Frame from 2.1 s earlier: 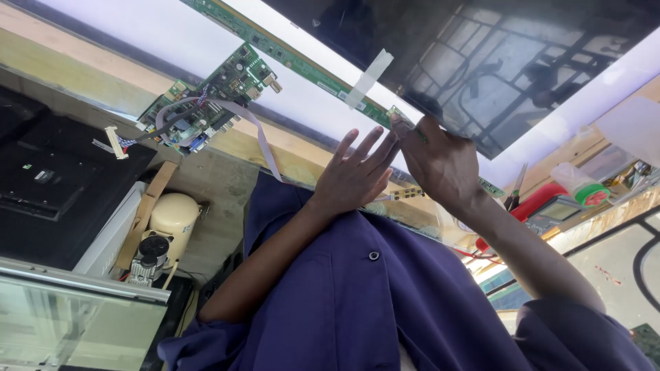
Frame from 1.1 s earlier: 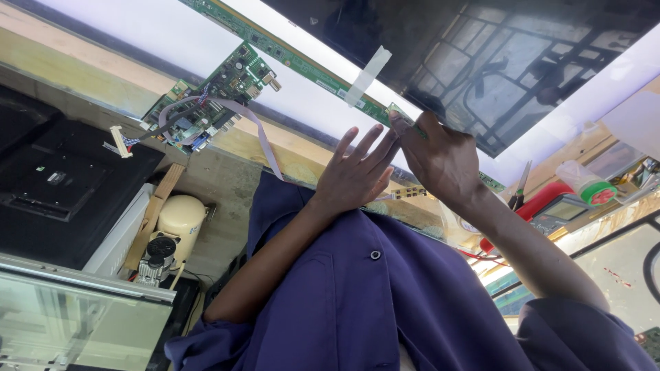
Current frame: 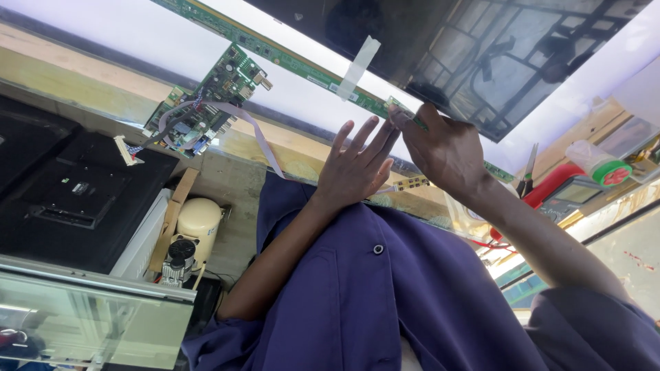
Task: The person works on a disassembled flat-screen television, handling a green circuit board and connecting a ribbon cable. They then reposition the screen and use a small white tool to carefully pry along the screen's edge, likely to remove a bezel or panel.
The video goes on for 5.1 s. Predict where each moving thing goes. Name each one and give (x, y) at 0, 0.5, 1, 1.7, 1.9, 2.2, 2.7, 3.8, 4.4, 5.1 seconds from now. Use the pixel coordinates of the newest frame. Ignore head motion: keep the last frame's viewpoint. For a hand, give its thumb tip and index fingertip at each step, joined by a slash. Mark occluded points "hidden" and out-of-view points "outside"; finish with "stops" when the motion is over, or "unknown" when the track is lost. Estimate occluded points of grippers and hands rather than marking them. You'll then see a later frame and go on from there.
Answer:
long narrow green circuit strip (untaped): (450, 140) (467, 146) (461, 144) (454, 141) (453, 142) (453, 139) (469, 150) stops
right hand: (405, 122)/(417, 138) (416, 122)/(410, 109) (415, 125)/(404, 118) (407, 119)/(411, 129) (406, 117)/(404, 119) (405, 119)/(408, 126) (425, 135)/(412, 122) (431, 129)/(417, 114) (431, 132)/(414, 118) (423, 131)/(407, 119)

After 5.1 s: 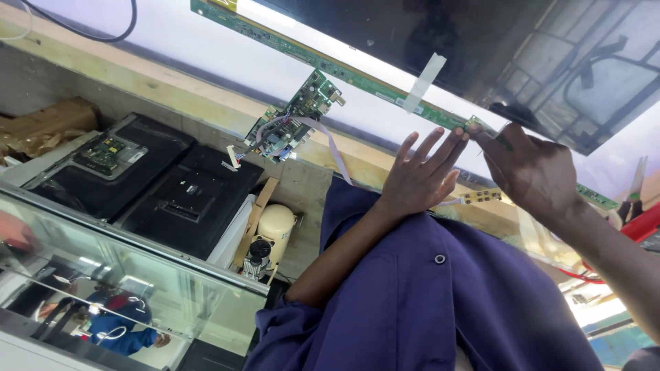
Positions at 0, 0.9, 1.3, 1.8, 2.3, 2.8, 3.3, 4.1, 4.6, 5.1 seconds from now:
long narrow green circuit strip (untaped): (542, 163) (543, 159) (539, 156) (535, 155) (529, 150) (526, 151) (524, 149) (519, 145) (548, 165) (547, 162)
right hand: (489, 141)/(470, 129) (490, 143)/(477, 131) (484, 139)/(472, 129) (481, 138)/(468, 127) (474, 133)/(469, 128) (469, 131)/(470, 132) (473, 128)/(466, 127) (470, 128)/(456, 121) (496, 147)/(484, 137) (496, 147)/(483, 136)

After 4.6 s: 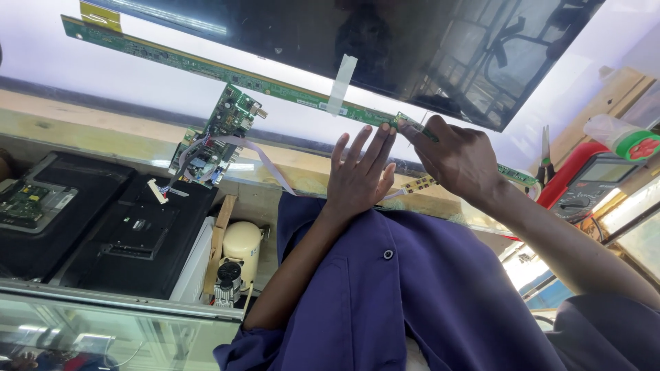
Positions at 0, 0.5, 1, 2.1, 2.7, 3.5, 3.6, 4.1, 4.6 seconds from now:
long narrow green circuit strip (untaped): (465, 149) (464, 146) (463, 144) (462, 142) (462, 147) (456, 144) (458, 145) (459, 146) (439, 141)
right hand: (417, 140)/(405, 131) (417, 139)/(405, 130) (416, 138)/(403, 128) (408, 134)/(399, 125) (410, 137)/(400, 128) (404, 134)/(394, 125) (408, 134)/(396, 125) (408, 136)/(399, 128) (388, 131)/(379, 123)

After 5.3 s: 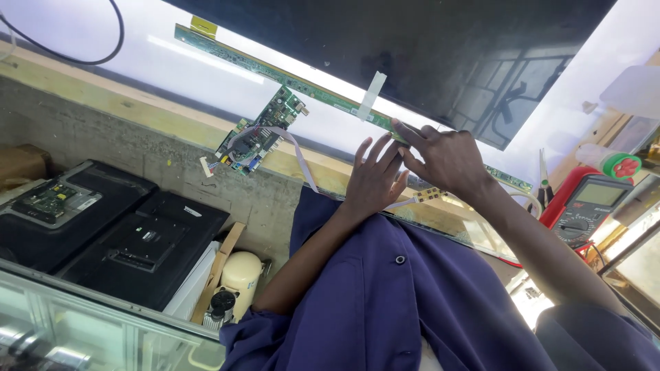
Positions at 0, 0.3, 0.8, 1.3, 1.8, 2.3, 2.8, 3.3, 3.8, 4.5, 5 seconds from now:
long narrow green circuit strip (untaped): (461, 161) (456, 153) (454, 175) (466, 173) (423, 231) (444, 272) (472, 210) (470, 165) (463, 156) (461, 152) (458, 152)
left hand: (406, 170)/(405, 149) (409, 176)/(413, 145) (408, 179)/(412, 151) (408, 180)/(414, 151) (405, 179)/(414, 156) (391, 184)/(409, 175) (405, 180)/(412, 150) (402, 174)/(407, 143) stops
right hand: (402, 150)/(396, 125) (443, 153)/(450, 143) (427, 156)/(405, 137) (456, 171)/(436, 150) (400, 227)/(398, 223) (404, 260)/(405, 251) (463, 185)/(451, 175) (424, 142)/(420, 142) (423, 138)/(414, 137) (423, 140)/(408, 135) (419, 137)/(404, 134)

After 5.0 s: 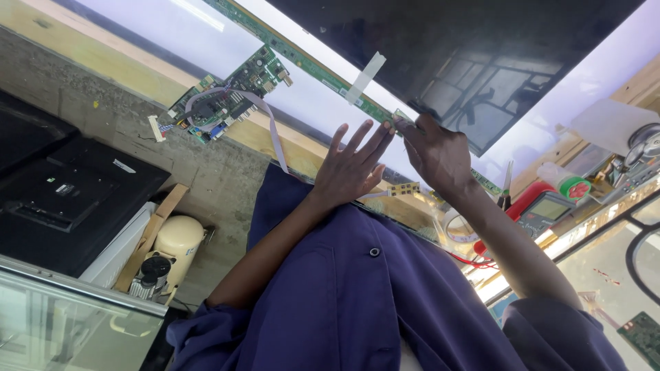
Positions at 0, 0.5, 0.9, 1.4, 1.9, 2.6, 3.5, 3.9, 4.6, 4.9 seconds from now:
long narrow green circuit strip (untaped): (449, 154) (444, 151) (437, 148) (435, 146) (455, 161) (457, 159) (444, 143) (445, 164) (464, 200) (460, 215)
left hand: (382, 164)/(395, 133) (382, 164)/(394, 133) (382, 165)/(392, 134) (382, 166)/(392, 134) (384, 164)/(396, 134) (388, 162)/(400, 131) (386, 165)/(395, 133) (385, 170)/(388, 142) (387, 185)/(397, 152) (377, 180)/(390, 154)
right hand: (411, 131)/(396, 125) (406, 129)/(394, 124) (398, 124)/(393, 122) (396, 123)/(390, 122) (417, 138)/(409, 133) (417, 137)/(409, 129) (403, 116)/(396, 110) (399, 149)/(387, 117) (425, 177)/(415, 154) (418, 184)/(421, 169)

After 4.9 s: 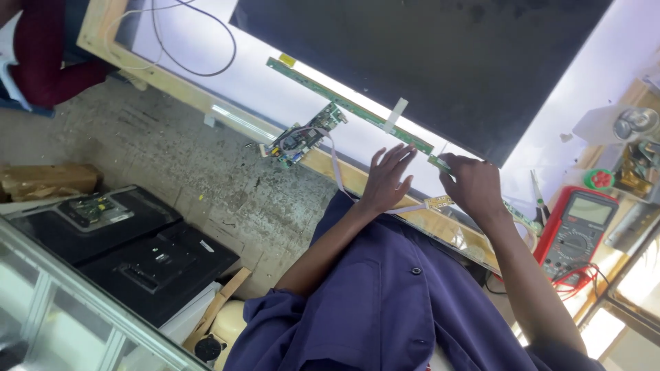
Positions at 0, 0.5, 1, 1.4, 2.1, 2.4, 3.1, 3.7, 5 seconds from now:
long narrow green circuit strip (untaped): (485, 195) (449, 209) (372, 212) (350, 216) (356, 220) (360, 221) (444, 291) (619, 272) (468, 181)
green TV mainboard with ribbon cable: (306, 135) (306, 135) (306, 135) (306, 135) (307, 134) (297, 141) (437, 173) (566, 176) (531, 165)
left hand: (411, 177)/(418, 150) (314, 179)/(321, 177) (248, 189)/(253, 183) (247, 173)/(254, 171) (279, 133)/(278, 136) (269, 133)/(272, 145) (430, 186)/(421, 200) (586, 174)/(573, 189) (313, 169)/(324, 165)
right hand: (443, 171)/(444, 161) (412, 185)/(415, 177) (335, 188)/(346, 180) (320, 181)/(340, 178) (327, 186)/(345, 184) (338, 191)/(349, 191) (468, 248)/(478, 245) outside (456, 176)/(460, 177)

